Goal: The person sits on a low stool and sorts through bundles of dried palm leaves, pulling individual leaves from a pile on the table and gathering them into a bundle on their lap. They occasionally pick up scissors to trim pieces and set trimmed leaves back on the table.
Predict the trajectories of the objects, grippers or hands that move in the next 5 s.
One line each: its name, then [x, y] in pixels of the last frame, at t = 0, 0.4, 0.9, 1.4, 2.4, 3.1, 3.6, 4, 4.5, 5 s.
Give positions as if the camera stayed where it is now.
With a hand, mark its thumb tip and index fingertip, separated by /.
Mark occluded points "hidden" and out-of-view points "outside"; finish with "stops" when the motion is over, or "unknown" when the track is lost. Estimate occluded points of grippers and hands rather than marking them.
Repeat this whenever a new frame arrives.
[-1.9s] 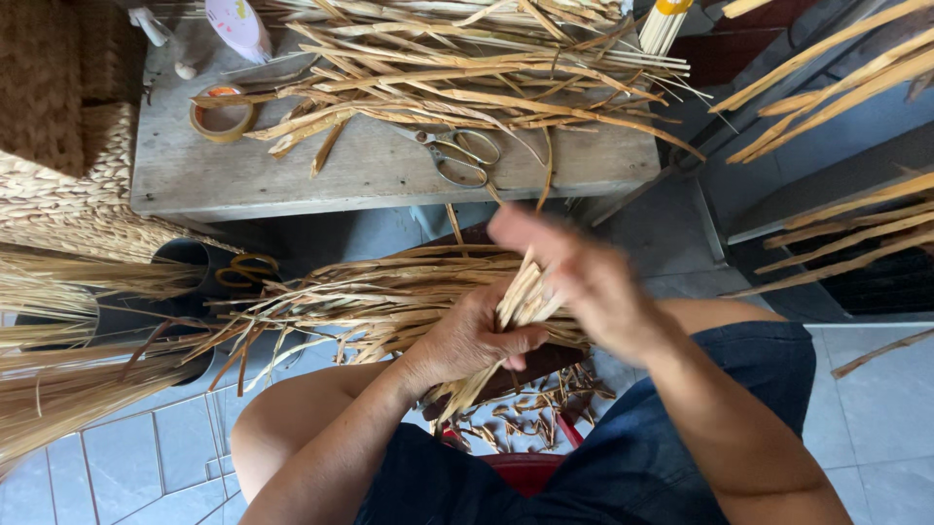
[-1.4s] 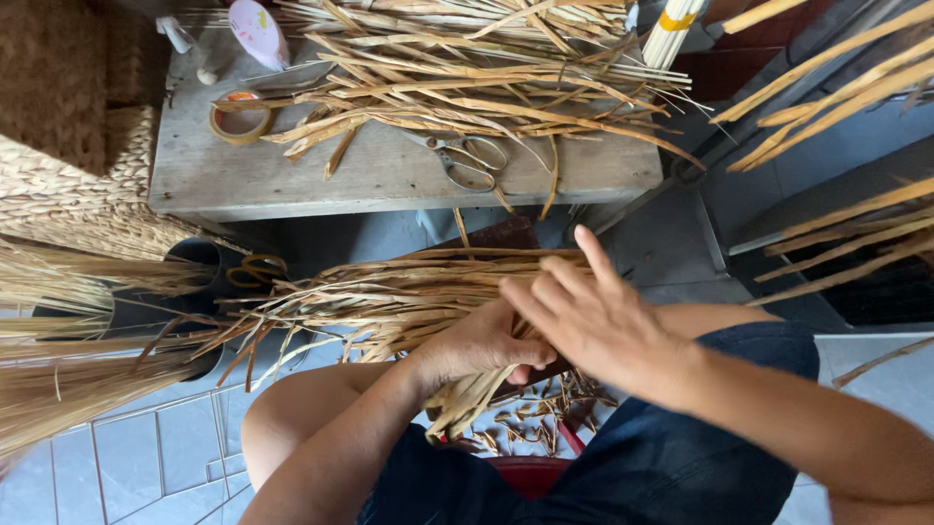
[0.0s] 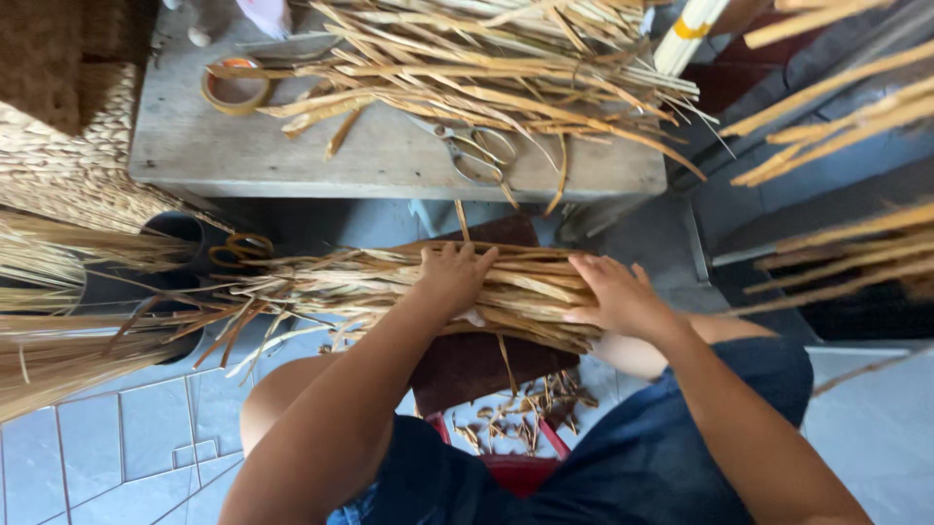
bundle of dried palm leaves: [496, 85] [496, 85] [474, 95] [524, 56] [484, 234] [531, 304] [527, 288] [482, 274] [410, 246] [475, 276]
left hand: [479, 328]/[493, 249] [481, 307]/[490, 249] [466, 290]/[471, 228] [473, 267]/[474, 213] [518, 267]/[522, 233] [566, 356]/[564, 319] [546, 326]/[563, 272] [518, 292]/[524, 253] [441, 246]/[436, 235] [512, 269]/[523, 250]
right hand: [569, 316]/[573, 255] [494, 134]/[516, 67] [445, 115]/[462, 73] [494, 60]/[513, 51] [502, 378]/[484, 333] [669, 197]/[625, 188] [683, 196]/[656, 177] [895, 191]/[841, 161] outside [639, 244]/[594, 233]

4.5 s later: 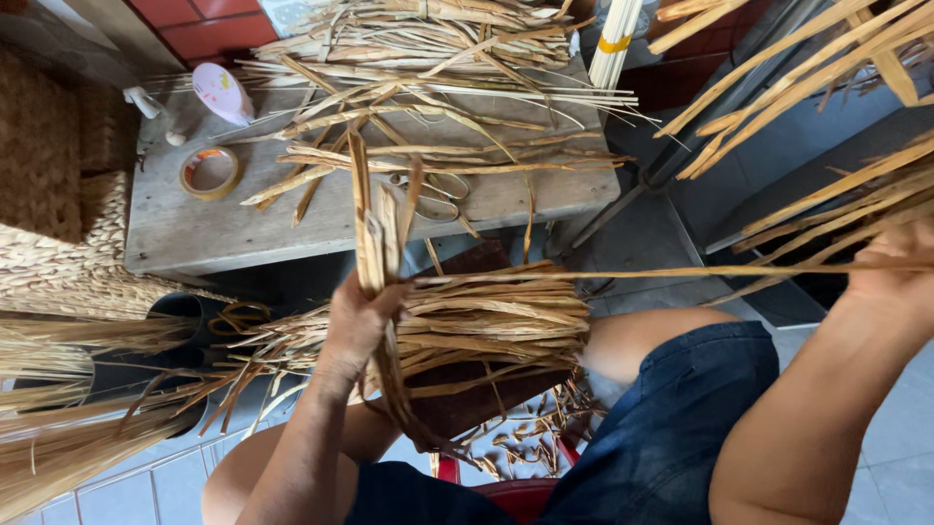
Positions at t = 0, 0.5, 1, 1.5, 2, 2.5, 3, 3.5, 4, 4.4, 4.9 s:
bundle of dried palm leaves: [379, 292] [437, 311] [483, 329] [503, 336] [503, 352] [502, 357] [466, 401] [479, 244] [429, 313] [411, 314] hidden
left hand: [402, 288]/[397, 278] [457, 301]/[472, 280] [513, 348]/[515, 323] [525, 375]/[528, 347] [533, 379]/[540, 339] [532, 381]/[538, 352] [523, 376]/[530, 341] [312, 321]/[312, 253] [372, 357]/[354, 277] [470, 370]/[474, 281] [467, 361]/[457, 296]
right hand: outside [569, 258]/[532, 254] [551, 244]/[570, 171] [580, 236]/[572, 175] [548, 286]/[512, 275] [598, 282]/[532, 239] [533, 350]/[466, 334] [649, 237]/[645, 207] [533, 334]/[531, 287] [525, 358]/[521, 286] [432, 212]/[431, 166]

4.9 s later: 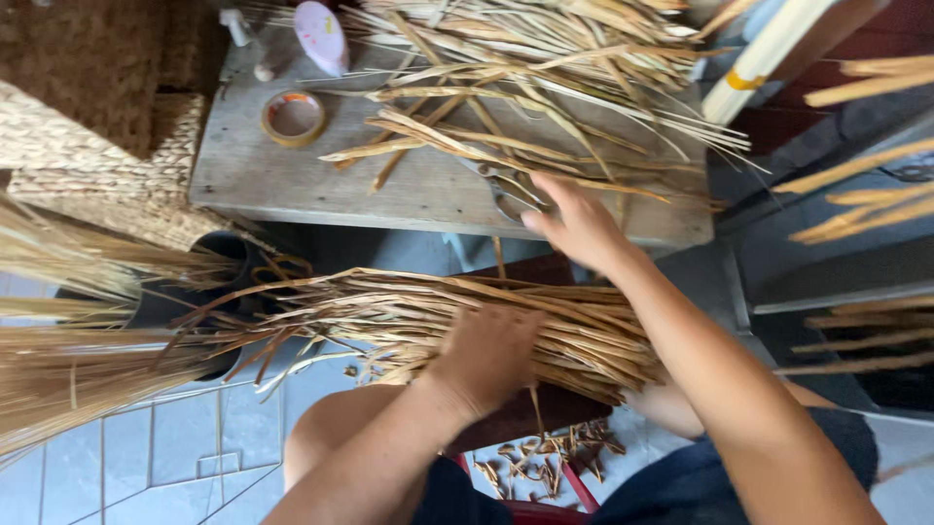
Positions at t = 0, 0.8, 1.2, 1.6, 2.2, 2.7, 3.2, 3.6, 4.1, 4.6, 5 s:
bundle of dried palm leaves: [511, 157] [453, 155] [373, 215] [359, 201] [353, 205] [415, 238] [365, 206] [374, 201] [484, 260] [520, 301] [521, 307]
left hand: [533, 384]/[535, 314] [480, 211]/[475, 199] [361, 169]/[392, 169] [384, 182]/[399, 173] [376, 182]/[394, 178] [438, 216]/[441, 215] [388, 188]/[392, 173] [402, 189]/[403, 170] [507, 247]/[520, 190] [561, 325]/[550, 248] [550, 304]/[550, 281]
right hand: [524, 218]/[532, 169] [491, 187]/[509, 183] [494, 242]/[475, 215] [494, 102]/[487, 90] [505, 78]/[517, 70] [458, 303]/[471, 279] [500, 123]/[505, 120] outside [546, 319]/[550, 267] [531, 381]/[523, 355] [523, 391]/[527, 344]

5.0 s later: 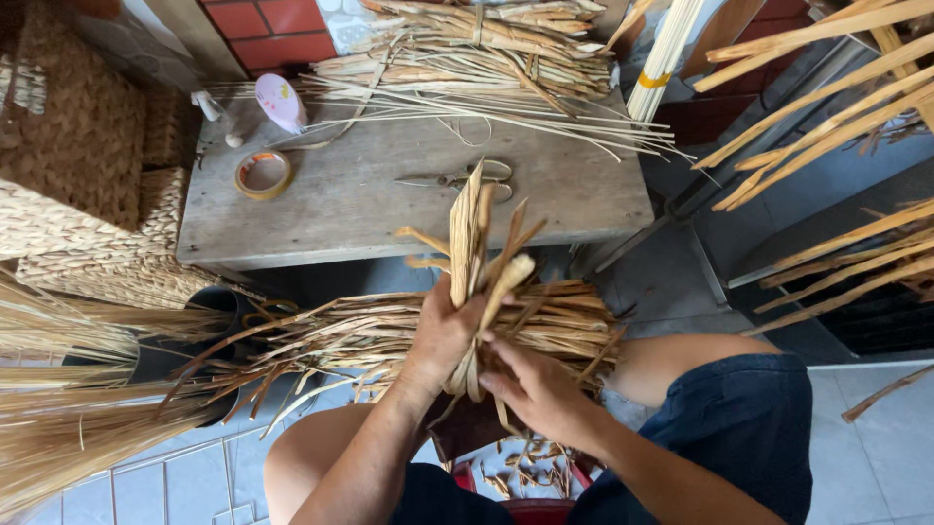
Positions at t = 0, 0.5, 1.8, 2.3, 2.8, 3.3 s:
bundle of dried palm leaves: [471, 299] [505, 305] [494, 317] [486, 316] [501, 335] [538, 359]
left hand: [493, 290]/[494, 273] [539, 330]/[530, 301] [522, 326]/[523, 314] [506, 314]/[511, 296] [525, 341]/[528, 316] [567, 389]/[569, 366]
right hand: [486, 374]/[483, 331] [534, 319]/[527, 325] [591, 271]/[579, 276] [517, 370]/[519, 379] [511, 360]/[508, 364] [599, 314]/[568, 273]

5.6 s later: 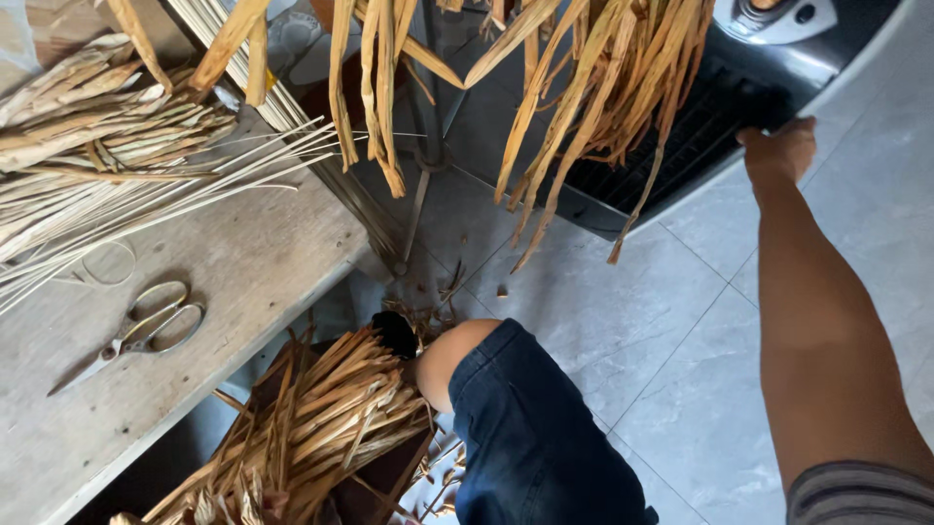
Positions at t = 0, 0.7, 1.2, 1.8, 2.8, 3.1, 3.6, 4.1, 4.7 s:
bundle of dried palm leaves: [233, 510] [237, 514] outside outside [228, 521] outside outside outside outside
black and silver air cooler: [715, 95] [782, 172] [803, 229] [803, 229] [752, 171] [739, 177] [628, 245] stops
left hand: [309, 515]/[296, 474] [318, 521]/[308, 472] outside/[295, 482] outside/[306, 523] outside/[280, 494] outside/[282, 502] outside outside outside
right hand: [735, 128]/[789, 119] [809, 216]/[865, 194] [576, 321]/[566, 310] [302, 516]/[272, 491] [758, 226]/[810, 217] [763, 227]/[820, 218] outside [283, 410]/[275, 426] [468, 264]/[442, 285]

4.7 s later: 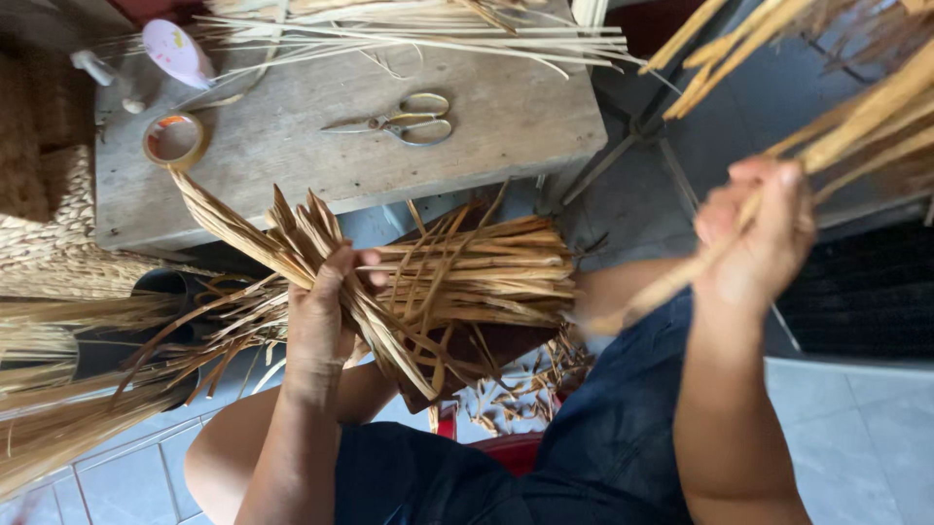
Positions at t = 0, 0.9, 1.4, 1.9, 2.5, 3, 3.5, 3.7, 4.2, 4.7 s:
bundle of dried palm leaves: [333, 277] [464, 324] [467, 319] [462, 312] [477, 312] [194, 382] [322, 317] [362, 297] [423, 276] [419, 275]
left hand: [352, 246]/[357, 240] [500, 332]/[501, 297] [503, 322]/[502, 294] [501, 330]/[496, 274] [510, 334]/[511, 295] [57, 359]/[49, 347] [82, 318]/[36, 288] [445, 260]/[481, 233] [503, 331]/[512, 232] [504, 318]/[491, 231]
right hand: [800, 167]/[742, 182] [456, 257]/[424, 209] [467, 272]/[445, 243] [478, 284]/[488, 279] [531, 238]/[509, 179] [599, 179]/[570, 169] [615, 208]/[598, 197] [616, 245]/[605, 228] [599, 246]/[583, 235] [602, 268]/[595, 258]

